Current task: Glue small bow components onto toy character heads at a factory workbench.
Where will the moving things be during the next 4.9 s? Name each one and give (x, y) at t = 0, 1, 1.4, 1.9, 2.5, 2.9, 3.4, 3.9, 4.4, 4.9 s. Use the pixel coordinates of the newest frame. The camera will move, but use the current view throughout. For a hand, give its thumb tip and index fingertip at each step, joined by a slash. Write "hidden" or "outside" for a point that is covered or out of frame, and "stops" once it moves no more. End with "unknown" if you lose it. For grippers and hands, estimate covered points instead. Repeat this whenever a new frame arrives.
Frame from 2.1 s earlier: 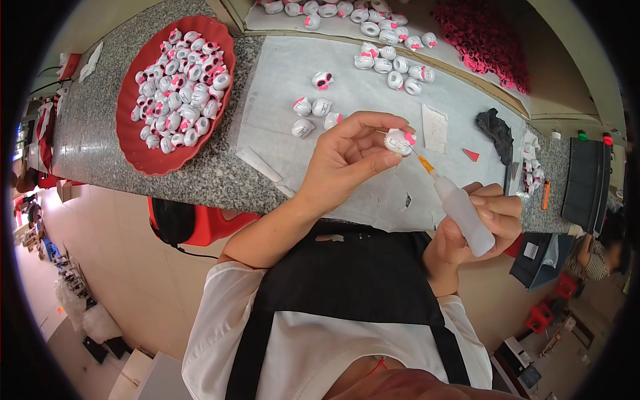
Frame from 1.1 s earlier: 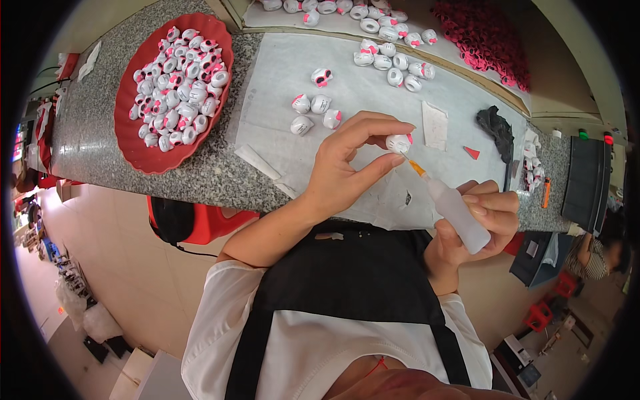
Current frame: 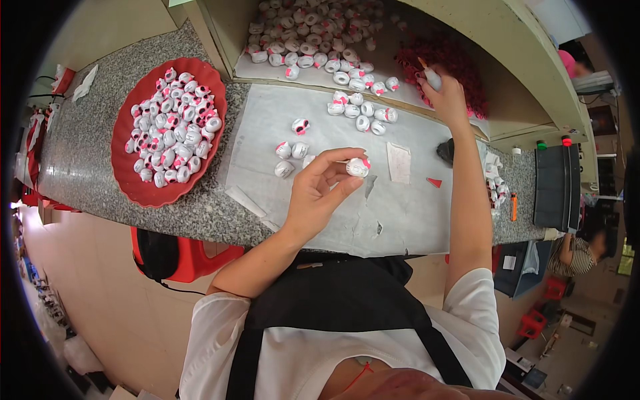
translucent glue bottle with orange nozzle: (432, 78) (412, 188) (405, 195) (412, 192) (411, 196) (412, 193) (418, 191) (460, 197) (421, 225) (420, 227)
white toy head with pink bow: (358, 167) (372, 181) (377, 186) (383, 190) (379, 195) (379, 191) (326, 160) stops
white toy head with pink bow: (336, 108) (336, 108) (336, 108) (336, 108) (336, 108) (336, 108) (335, 106) (366, 167) (364, 174) (362, 173)
tiny pink toy sunglasses: hidden (369, 188) (376, 193) (384, 198) (381, 203) (383, 197) (326, 159) hidden hidden hidden
left hand: (358, 183)/(358, 153) (369, 193)/(374, 169) (368, 196)/(375, 175) (373, 202)/(381, 182) (374, 207)/(379, 185) (377, 206)/(380, 187) (335, 116)/(338, 100) (366, 178)/(372, 156) (363, 191)/(362, 157) (363, 190)/(363, 159)
right hand: (424, 81)/(427, 73) (382, 191)/(389, 181) (374, 198)/(381, 174) (382, 203)/(384, 181) (383, 205)/(382, 183) (388, 200)/(386, 180) (412, 194)/(417, 168) (459, 210)/(470, 189) (394, 242)/(439, 220) (394, 243)/(438, 221)

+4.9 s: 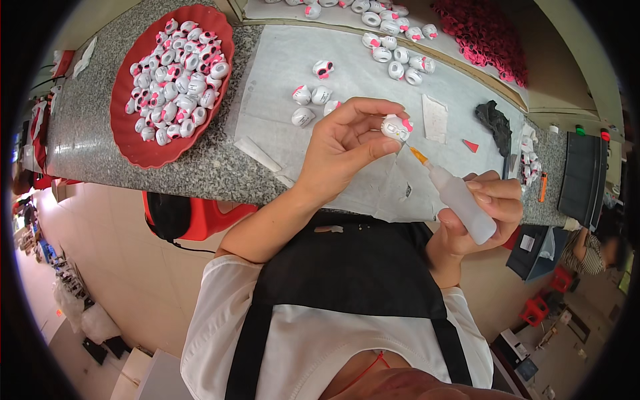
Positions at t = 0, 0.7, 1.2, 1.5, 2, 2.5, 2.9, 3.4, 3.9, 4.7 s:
translucent glue bottle with orange nozzle: (461, 202) (461, 199) (459, 199) (481, 172) (454, 28) (498, 74) (463, 158) (450, 149) (442, 160) (447, 159)
white toy head with pink bow: (396, 128) (399, 133) (397, 131) (387, 116) (379, 109) (381, 109) (393, 123) (401, 134) (404, 139) (413, 152)
tiny pink toy sunglasses: hidden hidden hidden hidden hidden (473, 62) (421, 151) (403, 146) (407, 148) (416, 161)
left hand: (395, 148)/(396, 111) (398, 150)/(402, 114) (397, 149)/(406, 117) (389, 142)/(389, 99) (381, 131)/(374, 94) (381, 129)/(377, 94) (391, 140)/(394, 110) (392, 146)/(406, 127) (397, 154)/(407, 127) (405, 165)/(416, 143)
right hand: (429, 218)/(482, 198) (428, 212)/(482, 197) (425, 210)/(478, 191) (463, 177)/(493, 162) (448, 33)/(458, 26) (476, 66)/(477, 59) (431, 154)/(434, 146) (419, 148)/(423, 142) (411, 158)/(420, 131) (417, 166)/(418, 142)

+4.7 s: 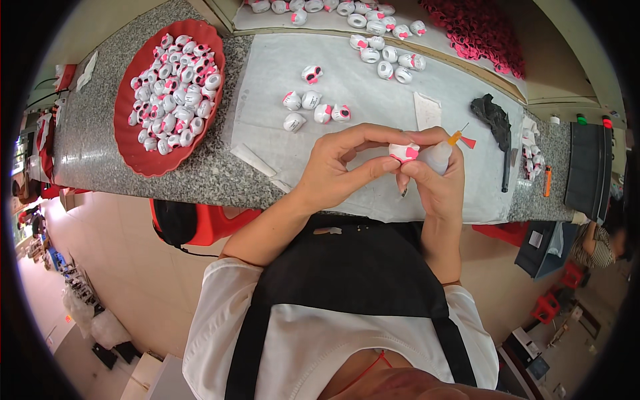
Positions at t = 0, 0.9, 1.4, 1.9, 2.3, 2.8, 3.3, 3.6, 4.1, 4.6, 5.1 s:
translucent glue bottle with orange nozzle: (438, 156) (442, 150) (457, 157) (486, 153) (482, 199) (453, 200) (459, 200) (455, 199) (452, 196) (458, 188) (440, 23)
white toy head with pink bow: (403, 151) (388, 136) (358, 129) (358, 129) hidden hidden hidden hidden hidden hidden hidden
white toy head with pink bow: (385, 70) (385, 70) (385, 74) (385, 78) (394, 124) (391, 125) (389, 127) (390, 128) (389, 131) (386, 124) (362, 115)
tiny pink toy sunglasses: (406, 160) (393, 144) hidden hidden hidden hidden hidden hidden hidden hidden hidden
left hand: (394, 165)/(404, 141) (386, 155)/(389, 131) (386, 78)/(389, 66) (383, 93)/(393, 77) (388, 140)/(393, 109) unknown
right hand: (407, 165)/(408, 140) (419, 155)/(417, 118) (453, 163)/(460, 126) (489, 164)/(493, 139) (467, 215)/(503, 186) (419, 218)/(471, 194) (425, 214)/(477, 194) (423, 212)/(473, 191) (420, 209)/(471, 189) (434, 196)/(479, 177) (435, 31)/(446, 24)

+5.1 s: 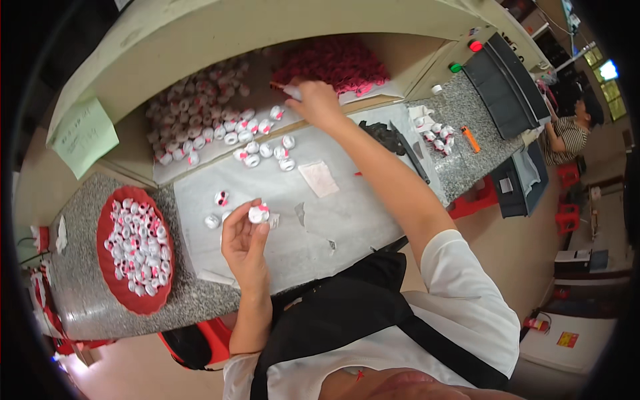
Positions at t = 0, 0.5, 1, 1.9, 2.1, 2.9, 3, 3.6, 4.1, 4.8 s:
translucent glue bottle with orange nozzle: (293, 92) (316, 102) (323, 200) (319, 213) (323, 212) (323, 210) (323, 210) (322, 214) (321, 205) (327, 210)
white toy head with pink bow: (259, 214) (263, 210) (280, 213) (292, 222) (296, 224) (295, 221) (293, 221) (295, 232) (285, 218) (276, 216)
tiny pink toy sunglasses: hidden (292, 110) (288, 222) (297, 227) (302, 228) (301, 225) (300, 225) (301, 237) (291, 223) (281, 220)
folded white tissue: (318, 178) (318, 178) (318, 178) (318, 178) (318, 178) (318, 178) (318, 178) (318, 178) (318, 178) (285, 205)
left hand: (265, 225)/(248, 203) (270, 224)/(250, 200) (284, 225)/(273, 204) (290, 235)/(287, 214) (296, 235)/(292, 218) (293, 235)/(291, 215) (293, 235)/(290, 216) (294, 244)/(291, 225) (282, 229)/(279, 210) (282, 228)/(271, 209)
right hand: (293, 102)/(298, 90) (301, 115)/(304, 108) (299, 220)/(302, 211) (298, 232)/(289, 210) (304, 234)/(297, 213) (304, 229)/(296, 209) (304, 229)/(295, 210) (304, 239)/(294, 221) (306, 221)/(294, 202) (302, 210)/(301, 203)

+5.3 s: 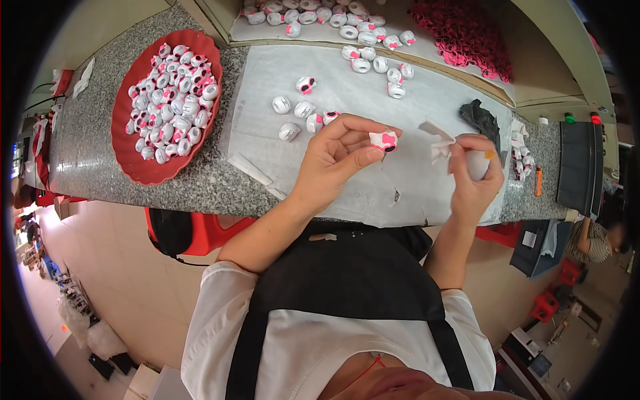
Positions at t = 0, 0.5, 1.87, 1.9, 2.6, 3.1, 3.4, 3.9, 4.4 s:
translucent glue bottle with orange nozzle: (478, 164) (426, 163) (408, 180) (405, 182) (476, 147) (445, 142) (449, 145) (456, 146) (481, 155)
white toy head with pink bow: (383, 140) (392, 150) (368, 141) (368, 141) (385, 135) (299, 102) hidden hidden hidden
white toy head with pink bow: (396, 90) (396, 90) (396, 90) (396, 90) (396, 90) (396, 90) (394, 85) (390, 110) (374, 129)
tiny pink toy sunglasses: (389, 148) (393, 157) (363, 145) (363, 145) hidden hidden hidden hidden hidden
folded white tissue: (439, 143) (427, 122) (385, 138) (385, 138) (455, 132) (429, 136) stops
left hand: (382, 152)/(383, 131) (382, 160)/(386, 142) (373, 152)/(375, 129) (372, 152)/(375, 129) (376, 140)/(388, 129) (310, 109)/(306, 90) (378, 103)/(393, 91) (378, 118)/(383, 106) (370, 142)/(361, 111)
right hand: (448, 146)/(455, 138) (395, 163)/(394, 137) (387, 155)/(392, 148) (386, 156)/(391, 148) (458, 140)/(470, 130) (438, 140)/(450, 130) (439, 143)/(453, 132) (445, 153)/(460, 134) (480, 167)/(486, 148)

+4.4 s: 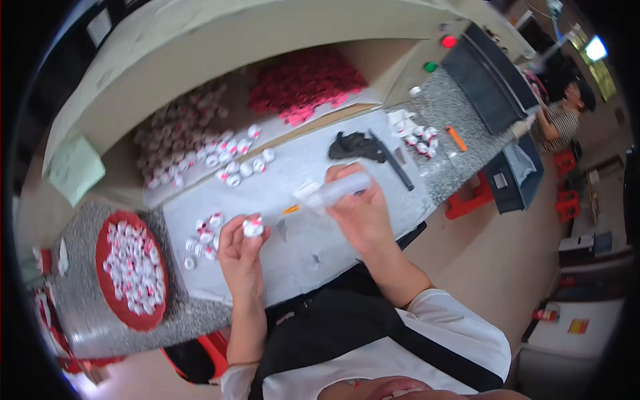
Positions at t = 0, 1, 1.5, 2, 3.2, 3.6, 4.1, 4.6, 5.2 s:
translucent glue bottle with orange nozzle: (337, 190) (317, 254) (316, 254) (319, 251) (330, 161) (303, 104) (329, 153) (323, 214) (310, 219)
white toy head with pink bow: (253, 227) (261, 228) (262, 229) (259, 228) (245, 227) (253, 221) (254, 226) (264, 229) (267, 233)
tiny pink toy sunglasses: hidden hidden hidden hidden hidden hidden (301, 159) (290, 233) (277, 234)
left hand: (258, 236)/(242, 217) (270, 239)/(256, 216) (272, 240)/(256, 215) (269, 239)/(255, 215) (257, 237)/(240, 216) (263, 235)/(246, 214) (261, 236)/(245, 216) (274, 238)/(258, 218) (276, 243)/(262, 224)
right hand: (340, 202)/(341, 179) (305, 276)/(325, 243) (304, 274)/(326, 243) (307, 269)/(327, 238) (321, 171)/(322, 150) (305, 109)/(297, 98) (302, 164)/(301, 155) (297, 231)/(300, 224) (286, 231)/(290, 220)

